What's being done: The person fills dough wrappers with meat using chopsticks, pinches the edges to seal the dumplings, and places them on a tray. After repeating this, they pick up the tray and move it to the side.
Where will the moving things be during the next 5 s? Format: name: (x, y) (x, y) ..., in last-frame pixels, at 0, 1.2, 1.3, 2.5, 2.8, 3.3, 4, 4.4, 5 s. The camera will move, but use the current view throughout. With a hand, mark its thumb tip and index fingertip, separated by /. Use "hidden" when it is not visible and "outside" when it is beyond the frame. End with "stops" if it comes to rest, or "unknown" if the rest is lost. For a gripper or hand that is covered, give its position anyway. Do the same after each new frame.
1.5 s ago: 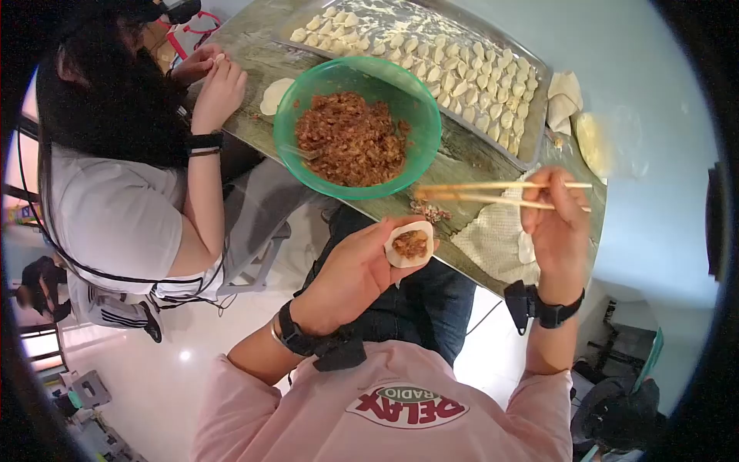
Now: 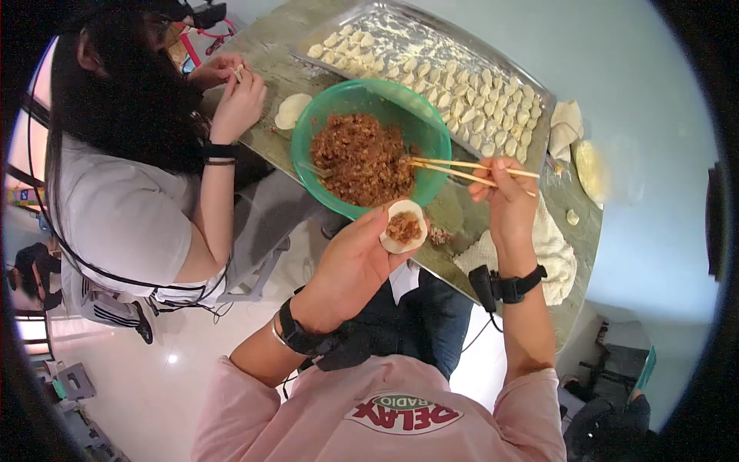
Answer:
pair of wooden chopsticks: (473, 172) (515, 245) (516, 246) (521, 268) (520, 260) (516, 253) (438, 194) stops
dumpling wrapper with meat filling: (403, 228) (440, 253) (441, 256) (449, 269) (444, 264) (438, 261) (415, 265) (455, 278) (482, 290)
left hand: (378, 206)/(413, 203) (416, 225)/(450, 231) (419, 228)/(451, 233) (435, 245)/(463, 247) (428, 241)/(456, 245) (420, 237)/(450, 239) (424, 294)/(430, 248) (464, 291)/(463, 263) (480, 295)/(483, 277)
right hand: (498, 161)/(484, 162) (561, 222)/(542, 231) (564, 225)/(545, 234) (559, 250)/(540, 258) (566, 240)/(548, 251) (552, 233)/(535, 243) (455, 216)/(459, 190) (472, 296)/(472, 268) (490, 300)/(491, 285)

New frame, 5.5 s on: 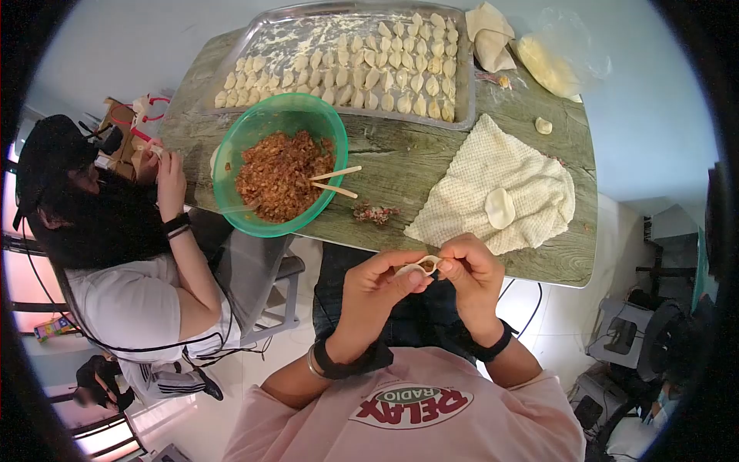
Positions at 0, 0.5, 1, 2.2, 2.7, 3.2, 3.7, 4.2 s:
dumpling wrapper with meat filling: (420, 267) (418, 268) (426, 264) (435, 273) (435, 276) (434, 275) (435, 277) (425, 277)
left hand: (420, 275)/(423, 254) (421, 278)/(421, 255) (425, 274)/(423, 248) (424, 274)/(422, 263) (428, 277)/(426, 267) (428, 274)/(425, 268) (434, 278)/(430, 269) (444, 292)/(445, 236)
right hand: (439, 263)/(441, 255) (435, 266)/(440, 260) (448, 266)/(449, 256) (450, 276)/(453, 266) (447, 279)/(449, 270) (443, 279)/(447, 269) (444, 273)/(448, 265) (449, 260)/(442, 263)

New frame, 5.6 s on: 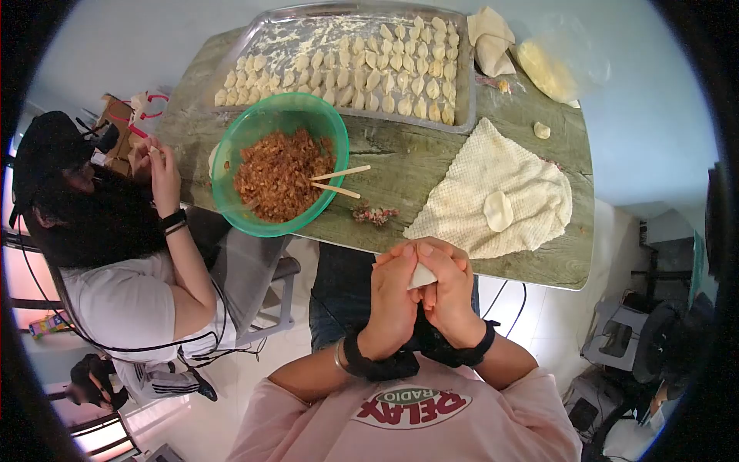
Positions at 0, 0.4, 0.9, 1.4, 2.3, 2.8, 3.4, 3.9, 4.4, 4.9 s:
pair of wooden chopsticks: (339, 182) (339, 182) (339, 182) (339, 182) (339, 182) (325, 159) (346, 149) (352, 160) (355, 149) (372, 171)
dumpling wrapper with meat filling: (421, 275) (428, 273) (409, 214) (420, 173) stops
round white dumpling wrapper: (498, 211) (498, 211) (498, 211) (501, 206) (414, 227) (351, 246) (329, 247) (260, 259) (252, 243) (281, 224)
left hand: (408, 249)/(440, 258) (416, 244)/(444, 250) (424, 220)/(418, 191) (424, 183)/(424, 158) (411, 231)/(426, 221) (335, 238)/(355, 231) (312, 238)/(333, 229) (219, 239)/(275, 208) (222, 232)/(255, 207) (240, 215)/(271, 195)
right hand: (428, 245)/(400, 254) (431, 243)/(412, 246) (498, 219)/(488, 206) (505, 206)/(509, 188) (426, 201)/(425, 176) (300, 167)/(303, 162) (327, 134)/(329, 144) (351, 124)/(346, 146) (378, 117)/(361, 132) (416, 127)/(388, 143)

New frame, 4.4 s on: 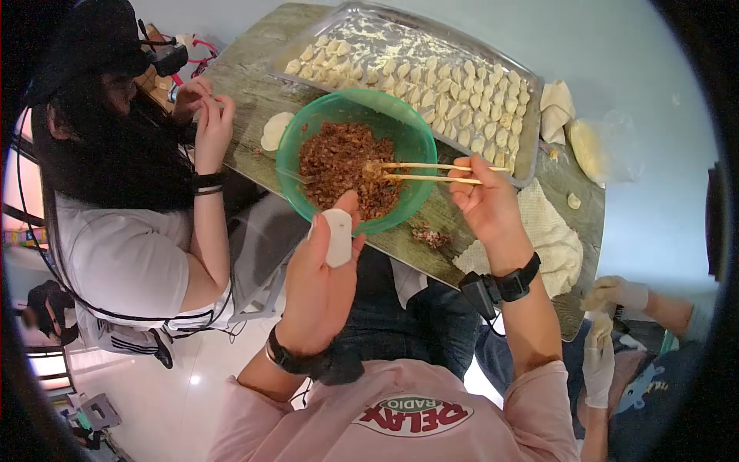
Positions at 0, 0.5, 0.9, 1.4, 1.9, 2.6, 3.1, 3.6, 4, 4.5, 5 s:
pair of wooden chopsticks: (441, 173) (465, 202) (485, 241) (507, 256) (517, 264) (513, 264) (502, 265) (484, 211) (424, 202) stops
round white dumpling wrapper: (336, 237) (370, 225) (400, 244) (422, 268) (430, 268) (433, 268) (434, 275) (403, 264) (398, 265) (438, 275) (442, 275)
left hand: (314, 216)/(347, 199) (333, 202)/(367, 193) (359, 216)/(407, 215) (378, 232)/(430, 236) (386, 233)/(434, 242) (393, 235)/(439, 244) (397, 237)/(444, 250) (365, 238)/(407, 239) (348, 242)/(395, 236) (443, 292)/(442, 248) (447, 288)/(443, 250)
right hand: (480, 156)/(460, 163) (524, 182)/(500, 187) (525, 221)/(505, 225) (556, 235)/(535, 238) (569, 244)/(548, 245) (558, 240)/(540, 249) (546, 240)/(529, 250) (523, 196)/(502, 198) (435, 224)/(440, 202) (460, 283)/(460, 278) (465, 283)/(471, 263)

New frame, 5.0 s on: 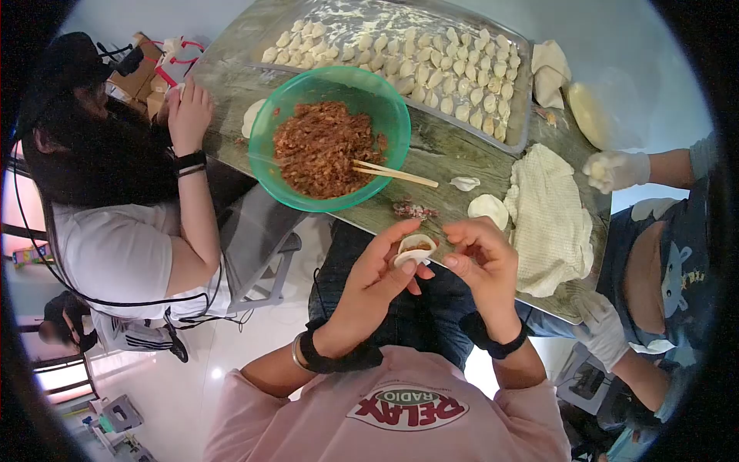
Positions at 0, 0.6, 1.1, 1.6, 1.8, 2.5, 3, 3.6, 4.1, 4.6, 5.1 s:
round white dumpling wrapper: (413, 251) (427, 270) (426, 271) (437, 256) (443, 255) (447, 259) (451, 267) (452, 275) (450, 275) (448, 278) (443, 280)
left hand: (418, 265)/(416, 224) (436, 284)/(435, 238) (436, 285)/(437, 238) (431, 275)/(426, 236) (428, 267)/(421, 244) (435, 267)/(432, 246) (440, 275)/(437, 259) (437, 270)/(437, 263) (440, 278)/(442, 264) (443, 284)/(441, 252) (435, 258)/(457, 246)
right hand: (441, 260)/(447, 237) (447, 266)/(448, 261) (443, 270)/(446, 261) (457, 261)/(460, 256) (462, 260)/(464, 255) (464, 269)/(467, 263) (461, 276)/(465, 267) (452, 279)/(459, 262) (455, 280)/(458, 270) (461, 275)/(464, 268) (459, 272)/(453, 264)

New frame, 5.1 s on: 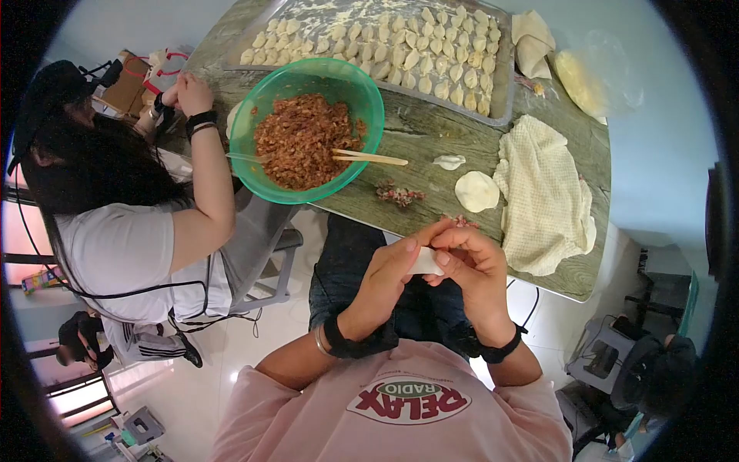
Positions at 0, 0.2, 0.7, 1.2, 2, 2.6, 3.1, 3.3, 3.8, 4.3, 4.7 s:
round white dumpling wrapper: (426, 262) (426, 262) (433, 250) (433, 264) (427, 222) (417, 253) hidden hidden hidden hidden hidden
left hand: (413, 240)/(441, 226) (413, 238)/(439, 230) (405, 223)/(446, 234) (419, 234)/(451, 241) (400, 198)/(448, 207) (411, 221)/(419, 208) (415, 247)/(416, 244) (410, 274)/(410, 270) (398, 275)/(398, 271) (383, 282)/(385, 280) (366, 291)/(368, 289)
right hand: (441, 253)/(436, 245) (440, 253)/(437, 245) (457, 222)/(417, 223) (440, 232)/(414, 235) (488, 222)/(463, 200) (507, 230)/(496, 217) (492, 217)/(487, 212) (416, 310)/(411, 303) (413, 246)/(412, 236) (409, 247)/(407, 233) (410, 247)/(413, 229)

